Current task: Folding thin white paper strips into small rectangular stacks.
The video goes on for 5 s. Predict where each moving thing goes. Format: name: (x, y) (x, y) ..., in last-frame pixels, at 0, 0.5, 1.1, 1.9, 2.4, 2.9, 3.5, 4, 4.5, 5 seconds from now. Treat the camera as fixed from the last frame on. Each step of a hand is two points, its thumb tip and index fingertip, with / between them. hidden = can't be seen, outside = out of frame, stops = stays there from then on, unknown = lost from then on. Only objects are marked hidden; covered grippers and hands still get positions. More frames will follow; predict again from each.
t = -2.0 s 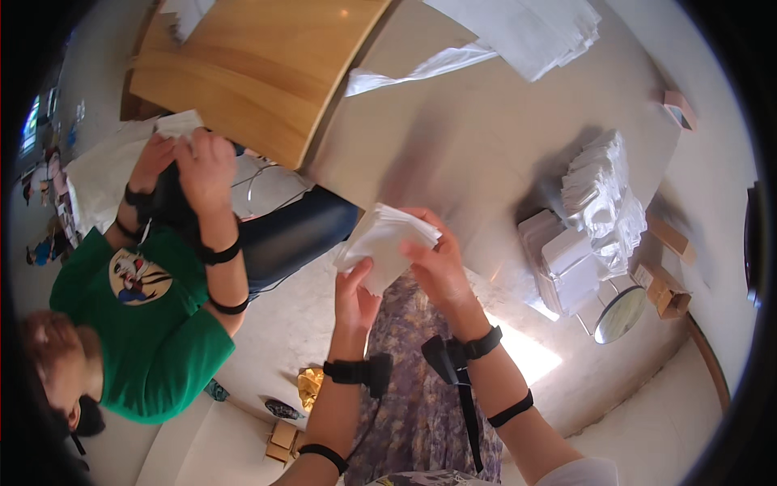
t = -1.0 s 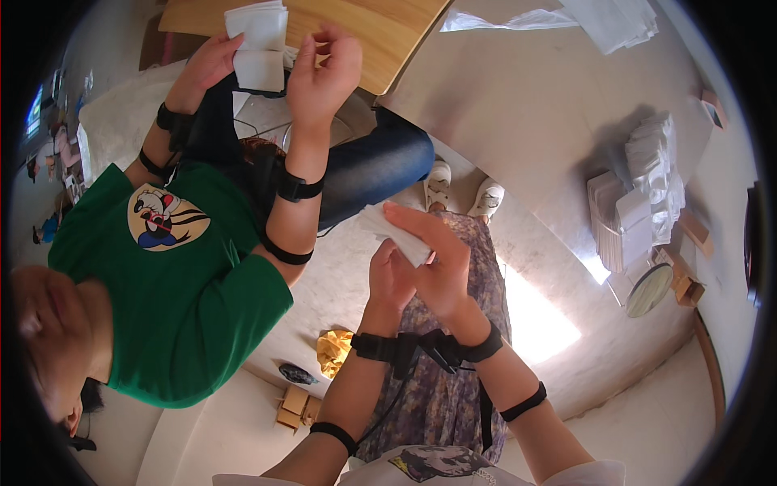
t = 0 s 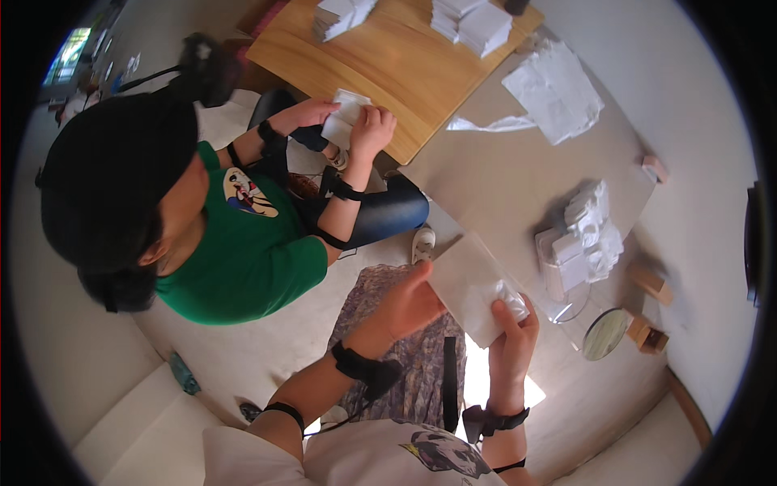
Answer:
stack of thin white paper strips: (476, 289) (491, 296) (517, 330) (531, 391) (534, 372) (557, 405) (538, 389) (563, 436) (563, 427) (562, 420)
left hand: (424, 262)/(453, 260) (458, 294)/(467, 299) (448, 285)/(463, 267) (519, 409)/(525, 383) (509, 414)/(522, 382) (517, 416)/(528, 392) (514, 413)/(524, 386) (521, 430)/(537, 407) (524, 425)/(532, 399) (511, 417)/(530, 396)
right hand: (494, 302)/(496, 293) (511, 324)/(519, 314) (560, 356)/(568, 331) (542, 416)/(549, 379) (581, 443)/(636, 413) (587, 449)/(619, 448) outside (595, 466)/outside outside (592, 462)/outside

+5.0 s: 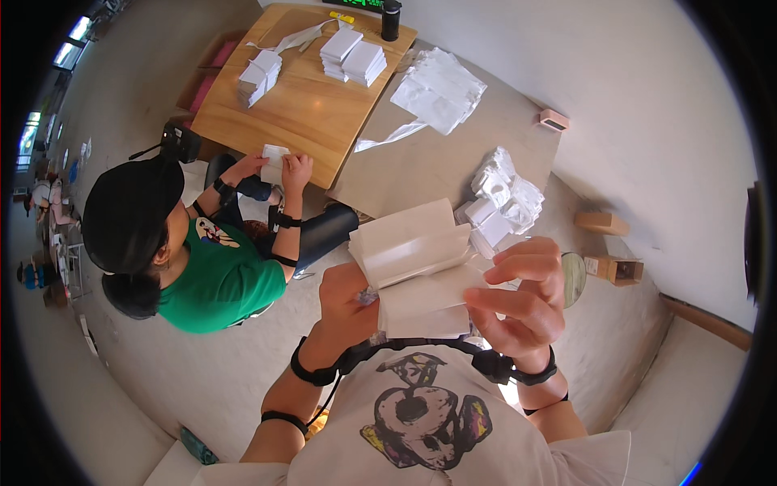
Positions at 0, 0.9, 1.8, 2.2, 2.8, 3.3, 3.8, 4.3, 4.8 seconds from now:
stack of thin white paper strips: (413, 262) (417, 268) (425, 292) (428, 293) (426, 293) (403, 287) (403, 284) (405, 277) (400, 278)
left hand: (395, 288)/(395, 264) (393, 290)/(400, 266) (408, 310)/(419, 287) (410, 310)/(426, 290) (401, 309)/(414, 289) (395, 305)/(403, 289) (395, 310)/(399, 302) (388, 309)/(392, 304) (387, 311)/(394, 304)
right hand: (473, 297)/(470, 293) (459, 321)/(479, 280) (469, 295)/(486, 238) (474, 312)/(480, 309) (459, 358)/(472, 305) (435, 341)/(435, 297) (439, 321)/(428, 291) (452, 352)/(456, 345) (450, 336)/(442, 323)

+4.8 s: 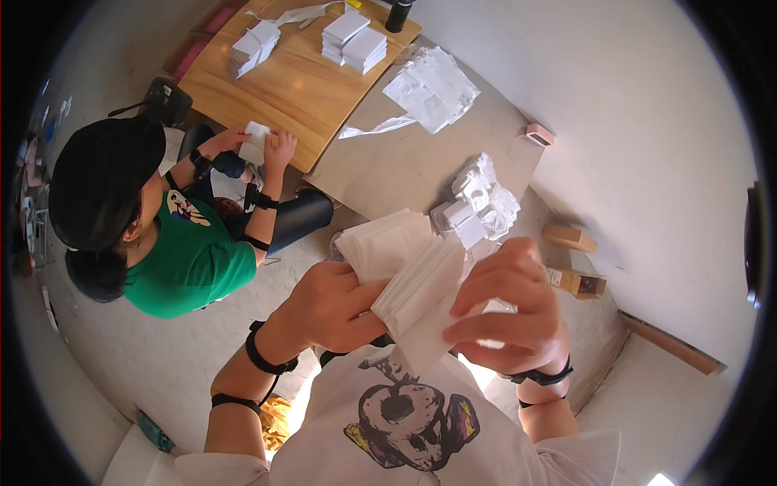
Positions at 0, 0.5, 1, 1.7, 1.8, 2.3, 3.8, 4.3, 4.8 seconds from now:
stack of thin white paper strips: (407, 279) (416, 286) (413, 290) (413, 295) (412, 295) (406, 296) (407, 286) (408, 269) (403, 271)
left hand: (386, 312)/(395, 305) (397, 324)/(401, 318) (384, 318)/(395, 314) (400, 334)/(409, 326) (400, 334)/(406, 324) (387, 329)/(400, 322) (393, 331)/(403, 319) (403, 321)/(412, 305) (400, 317)/(418, 299)
right hand: (456, 342)/(457, 330) (454, 327)/(452, 311) (463, 377)/(477, 363) (449, 335)/(455, 324) (452, 334)/(457, 326) (459, 338)/(463, 343) (453, 355)/(456, 360) (448, 320)/(440, 303) (452, 319)/(446, 311)

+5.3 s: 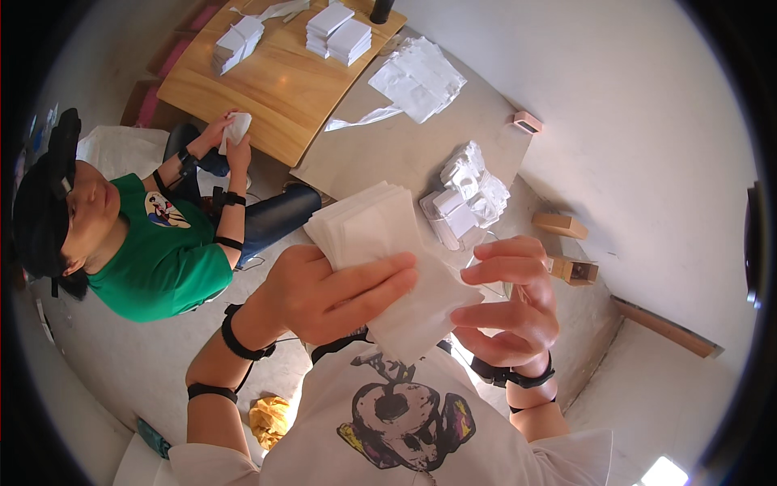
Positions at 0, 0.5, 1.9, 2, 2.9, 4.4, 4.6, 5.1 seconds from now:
stack of thin white paper strips: (386, 255) (377, 254) (385, 257) (378, 257) (370, 232) (308, 162) stops
left hand: (381, 296)/(406, 277) (372, 295)/(397, 272) (374, 280)/(388, 254) (365, 276)/(378, 251) (357, 251)/(374, 217) (315, 173)/(309, 154) (319, 173)/(315, 152) (320, 174)/(315, 155)
right hand: (455, 324)/(453, 316) (446, 307)/(449, 269) (404, 267)/(405, 236) (397, 270)/(392, 230) (396, 219)/(383, 202) (327, 160)/(320, 149) stops

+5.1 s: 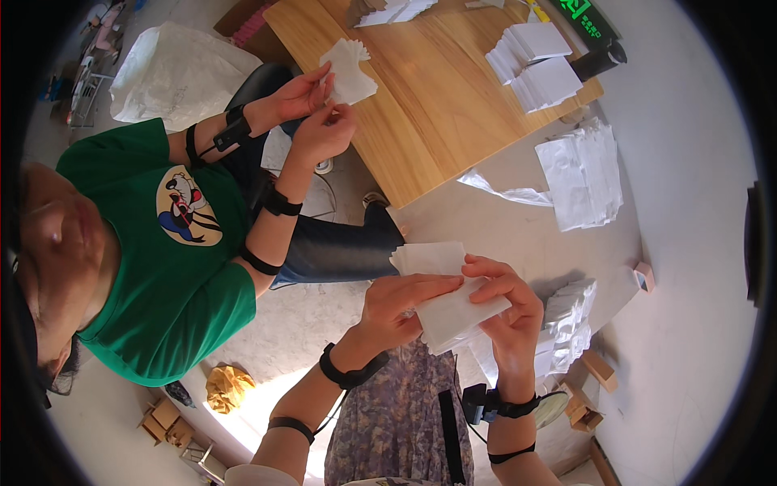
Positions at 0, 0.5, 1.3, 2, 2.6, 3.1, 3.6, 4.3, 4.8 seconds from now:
stack of thin white paper strips: (444, 295) (432, 281) (423, 299) (428, 302) (449, 306) (471, 315) (499, 324) (519, 331) (517, 337)
left hand: (443, 305)/(457, 284) (433, 297)/(439, 271) (424, 313)/(425, 285) (420, 305)/(421, 286) (435, 313)/(434, 287) (455, 323)/(460, 300) (480, 327)/(489, 303) (495, 335)/(506, 317) (493, 335)/(506, 317)
right hand: (474, 315)/(477, 302) (462, 300)/(473, 281) (445, 290)/(469, 286) (457, 285)/(474, 282) (484, 298)/(500, 291) (514, 318)/(529, 312) (526, 339)/(535, 277) (547, 326)/(548, 280) (531, 322)/(533, 307)

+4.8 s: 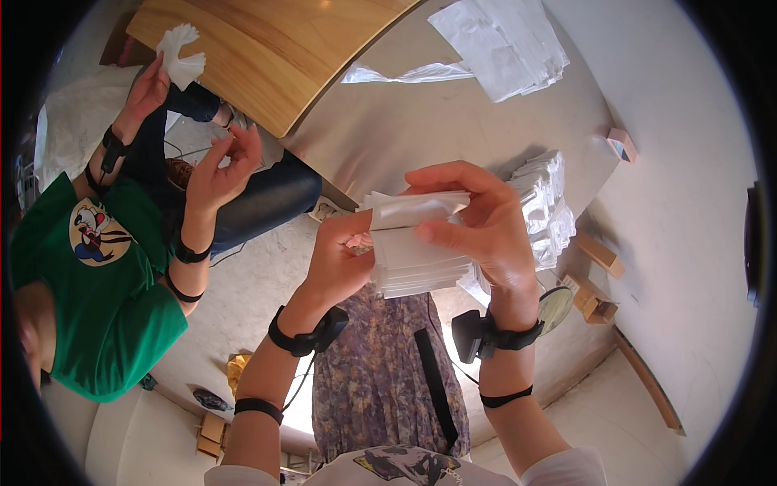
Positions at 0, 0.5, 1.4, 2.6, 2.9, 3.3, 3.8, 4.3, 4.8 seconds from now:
stack of thin white paper strips: (419, 241) (419, 239) (422, 251) (382, 238) (387, 233) (395, 228) (413, 223) (423, 219) (424, 241)
left hand: (395, 245)/(405, 216) (396, 248)/(407, 224) (400, 255)/(408, 227) (378, 255)/(383, 255) (377, 251)/(381, 248) (378, 239)/(387, 241) (319, 282)/(351, 213) (369, 231)/(378, 208) (383, 257)/(381, 237)
right hand: (418, 216)/(416, 191) (429, 250)/(420, 197) (430, 260)/(427, 192) (420, 236)/(392, 219) (393, 242)/(385, 223) (400, 223)/(390, 210) (463, 193)/(421, 174) (469, 204)/(437, 184) (454, 219)/(433, 203)

